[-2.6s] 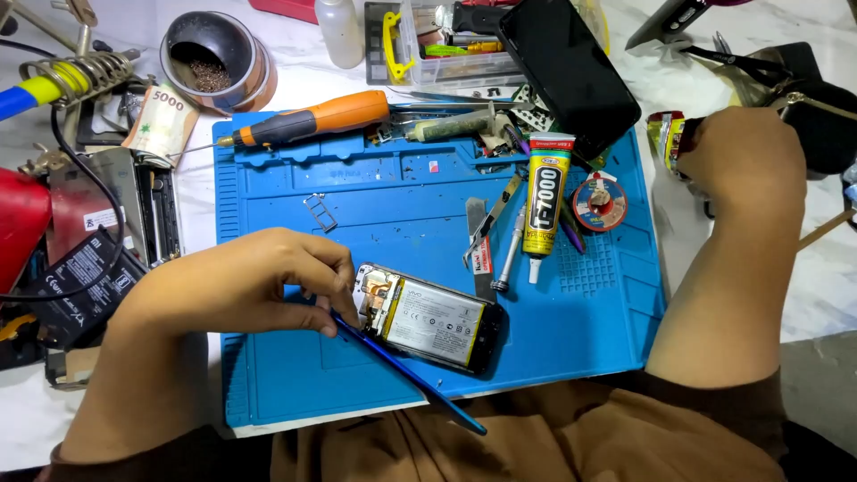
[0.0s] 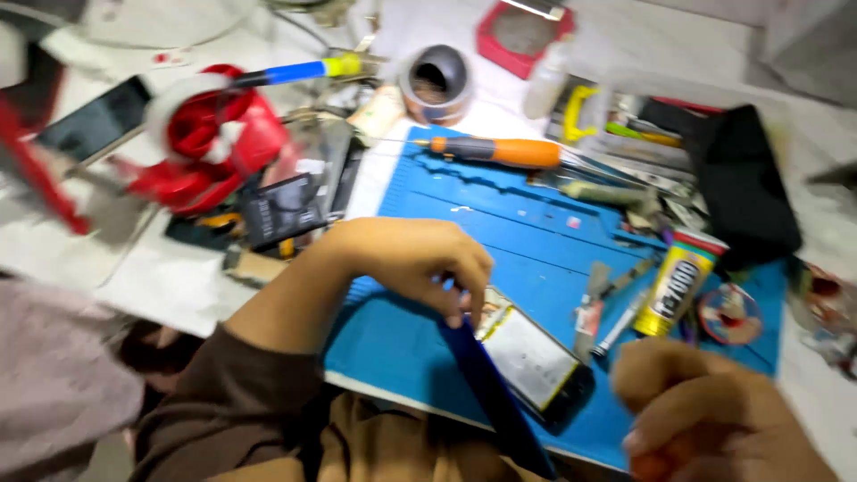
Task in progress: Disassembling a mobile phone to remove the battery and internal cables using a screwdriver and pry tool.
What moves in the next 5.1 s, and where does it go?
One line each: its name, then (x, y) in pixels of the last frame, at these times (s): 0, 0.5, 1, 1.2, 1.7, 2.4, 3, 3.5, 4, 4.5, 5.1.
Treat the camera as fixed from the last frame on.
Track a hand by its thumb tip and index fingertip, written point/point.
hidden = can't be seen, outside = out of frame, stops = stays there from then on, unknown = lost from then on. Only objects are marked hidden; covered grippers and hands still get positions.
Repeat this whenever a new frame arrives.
blue phone back cover: (493, 395) (533, 366) (549, 386) (548, 381) (546, 379) (536, 377) (531, 376) (532, 374) (526, 375) stops
silver precision screwdriver: (620, 325) (620, 325) (620, 325) (620, 325) (624, 362) (676, 260) (686, 250) (694, 248) (604, 270) (639, 235) (611, 217)
left hand: (459, 334)/(476, 330) (491, 308)/(502, 309) (506, 323)/(521, 324) (507, 323)/(521, 324) (502, 319)/(516, 319) (492, 317)/(511, 320) (491, 315)/(507, 318) (489, 315)/(508, 317) (483, 316)/(502, 319) stops

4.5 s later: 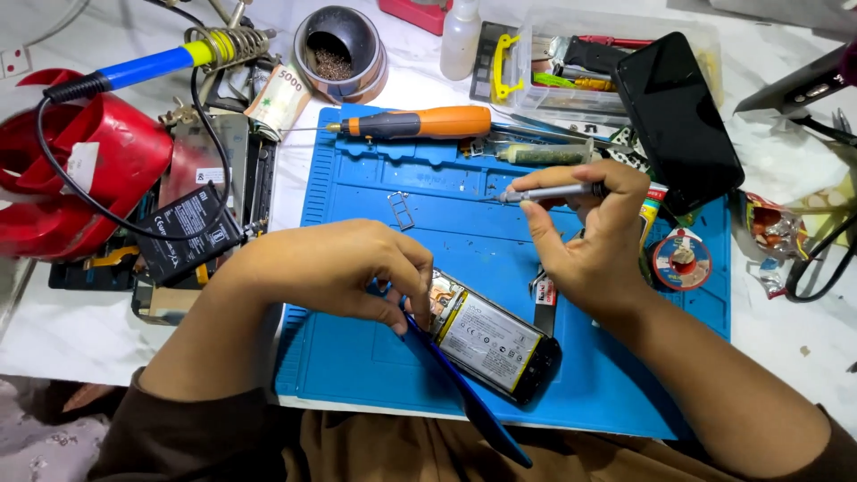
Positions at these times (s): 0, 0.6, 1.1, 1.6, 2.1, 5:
blue phone back cover: (462, 388) (463, 387) (462, 388) (464, 387) (469, 383) (484, 348)
silver precision screwdriver: (552, 191) (526, 176) (520, 172) (515, 187) (550, 206) (595, 301)
right hand: (521, 206)/(568, 178) (503, 190)/(541, 151) (503, 187)/(537, 148) (495, 206)/(528, 160) (519, 226)/(579, 186) (564, 351)/(547, 315)

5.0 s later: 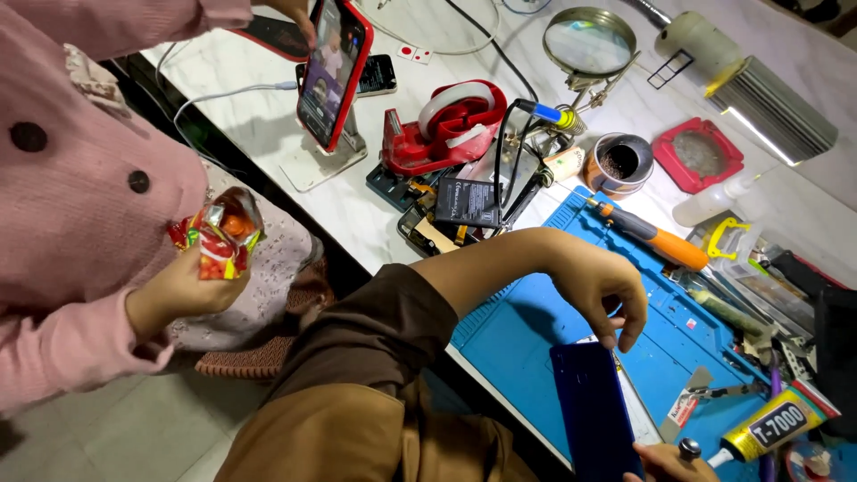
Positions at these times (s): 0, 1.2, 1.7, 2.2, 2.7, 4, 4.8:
silver precision screwdriver: (688, 451) (700, 439) (700, 437) stops
smartphone in red case: (332, 70) (351, 69) (481, 224) (547, 286) (532, 265) (544, 292) (510, 342)
left hand: (608, 350)/(620, 351) (416, 110)/(325, 37) (482, 237)/(465, 190) (516, 296)/(542, 241) (569, 330)/(524, 239) (481, 299)/(587, 306) (487, 373)/(581, 347)
right hand: (630, 479)/(633, 435) (647, 462)/(649, 423) (647, 450)/(650, 427) stops

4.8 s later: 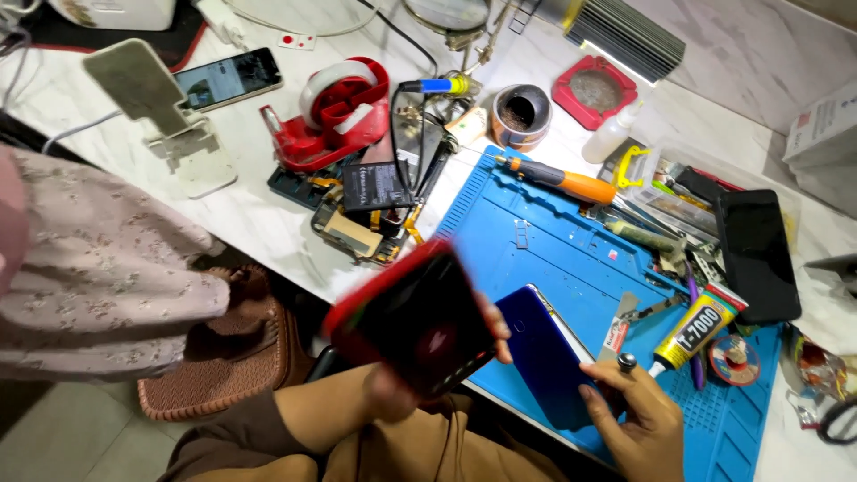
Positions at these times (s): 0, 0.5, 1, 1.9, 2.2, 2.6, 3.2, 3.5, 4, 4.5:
blue phone back cover: (546, 357) (548, 355) (544, 353) (531, 346) (533, 343) (532, 341) (535, 332) stops
silver precision screwdriver: (625, 363) (631, 370) (625, 374) (582, 375) (660, 336) (598, 228) (553, 203) (555, 202) (558, 203) (616, 220)
right hand: (584, 390)/(585, 365) (588, 392)/(586, 374) (584, 390)/(584, 373) (571, 410)/(559, 369) (649, 356)/(643, 325) (583, 246)/(644, 186) (531, 221)/(572, 189) (531, 220)/(577, 185) (533, 222)/(576, 185) (593, 236)/(656, 193)

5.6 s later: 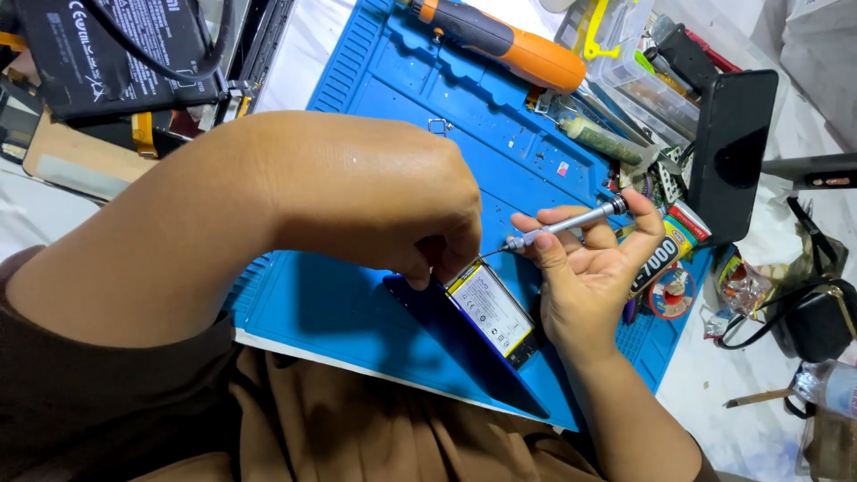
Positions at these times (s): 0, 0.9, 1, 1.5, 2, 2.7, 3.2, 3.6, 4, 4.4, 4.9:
silver precision screwdriver: (565, 225) (563, 225) (564, 225) (564, 226) (565, 226) (565, 226) (568, 226) (568, 225) (572, 234) (556, 258) (539, 278)
right hand: (544, 232)/(618, 200) (541, 230)/(612, 198) (542, 230)/(613, 198) (541, 230)/(614, 201) (544, 229)/(614, 201) (541, 231)/(618, 202) (540, 229)/(621, 200) (544, 231)/(622, 202) (538, 240)/(633, 213) (524, 271)/(617, 261) (532, 284)/(588, 299)

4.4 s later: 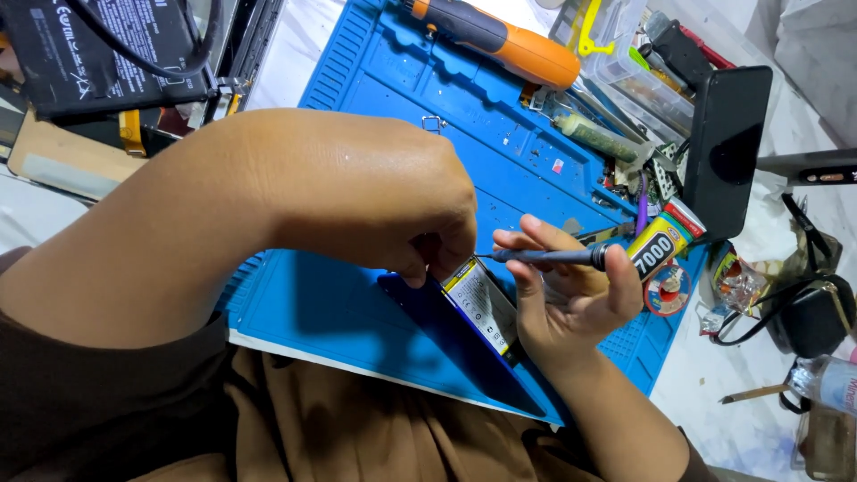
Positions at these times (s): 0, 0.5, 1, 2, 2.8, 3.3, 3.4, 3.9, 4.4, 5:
silver precision screwdriver: (549, 256) (532, 276) (527, 290) (522, 288) (510, 291) (519, 284) (513, 300) (521, 287) (520, 293) (581, 249)
right hand: (518, 269)/(610, 258) (526, 282)/(581, 297) (501, 282)/(565, 314) (516, 300)/(572, 312) (514, 301)/(561, 318) (503, 284)/(565, 312) (506, 295)/(556, 336) (501, 281)/(575, 323) (490, 291)/(571, 330) (562, 252)/(598, 251)

